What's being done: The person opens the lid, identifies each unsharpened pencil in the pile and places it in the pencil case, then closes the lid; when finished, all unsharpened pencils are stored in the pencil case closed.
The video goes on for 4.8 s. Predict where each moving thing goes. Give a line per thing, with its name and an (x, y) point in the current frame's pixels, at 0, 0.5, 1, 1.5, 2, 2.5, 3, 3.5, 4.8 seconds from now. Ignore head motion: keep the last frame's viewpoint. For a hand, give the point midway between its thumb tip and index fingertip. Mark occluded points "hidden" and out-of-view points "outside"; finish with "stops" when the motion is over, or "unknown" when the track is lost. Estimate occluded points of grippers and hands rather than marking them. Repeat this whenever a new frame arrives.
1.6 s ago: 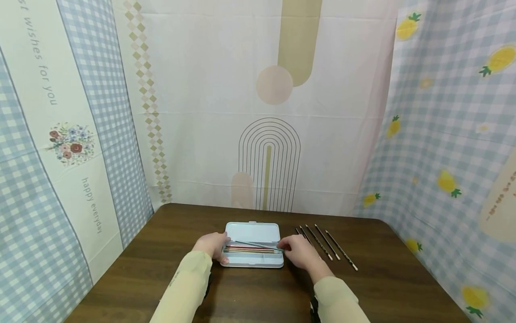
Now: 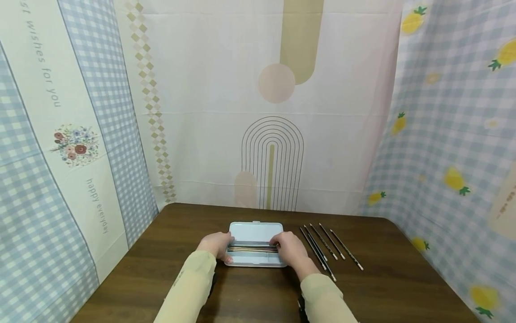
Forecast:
right hand: (276, 245) (276, 245) (277, 248) (277, 248) (277, 247) (278, 247) (289, 248) (313, 254) (330, 269)

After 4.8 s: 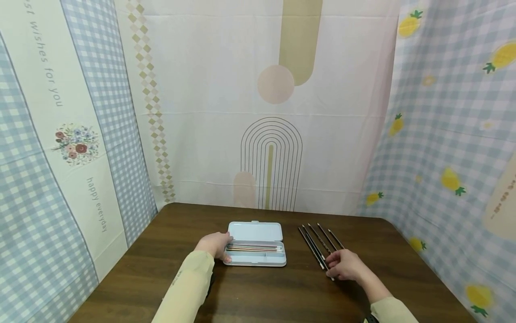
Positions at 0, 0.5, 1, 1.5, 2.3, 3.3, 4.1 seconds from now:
black unsharpened pencil: (317, 251) (317, 251) (317, 251) (317, 251) (318, 250) (307, 248) (271, 241)
right hand: (328, 267) (329, 269) (329, 270) (329, 270) (329, 268) (319, 262) (290, 249)

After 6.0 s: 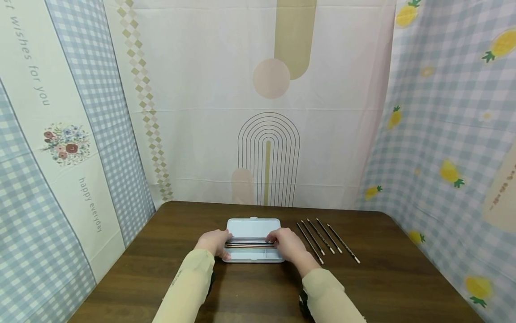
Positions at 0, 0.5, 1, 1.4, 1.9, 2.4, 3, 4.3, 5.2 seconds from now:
right hand: (273, 243) (273, 243) (273, 241) (275, 242) (277, 245) (278, 244) (299, 237) (310, 248) (307, 248)

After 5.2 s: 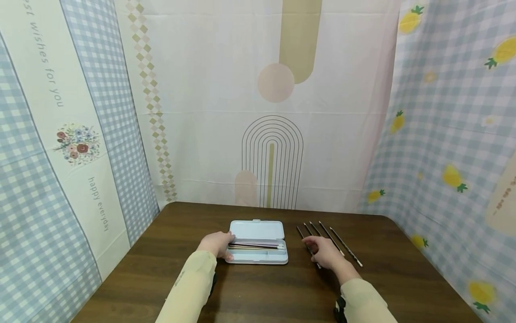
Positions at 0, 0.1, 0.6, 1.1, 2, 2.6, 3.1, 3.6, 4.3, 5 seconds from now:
dark grey unsharpened pencil: (309, 247) (308, 247) (307, 247) (303, 248) (301, 248) (294, 234) (279, 237) (263, 240) (254, 244) (253, 245)
right hand: (309, 250) (309, 250) (312, 252) (311, 252) (306, 252) (303, 241) (292, 243) (278, 243) (272, 245) (268, 245)

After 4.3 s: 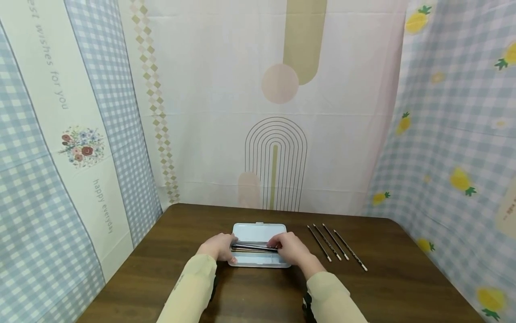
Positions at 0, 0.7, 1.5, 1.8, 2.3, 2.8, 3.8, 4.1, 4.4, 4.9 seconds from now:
left hand: (239, 251) (239, 250) (239, 250) (242, 240) (233, 227) (236, 231) (234, 221) (234, 223) (239, 220) (247, 222)
right hand: (276, 247) (272, 247) (278, 245) (287, 236) (289, 237) (289, 239) stops

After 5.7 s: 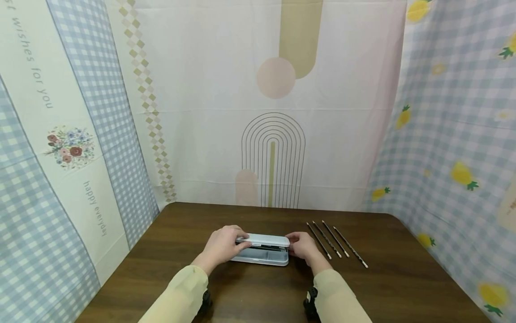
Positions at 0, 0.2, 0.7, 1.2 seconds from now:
left hand: (252, 242) (251, 246) (256, 253) (256, 257)
right hand: (289, 243) (290, 243) (271, 248) (268, 256)

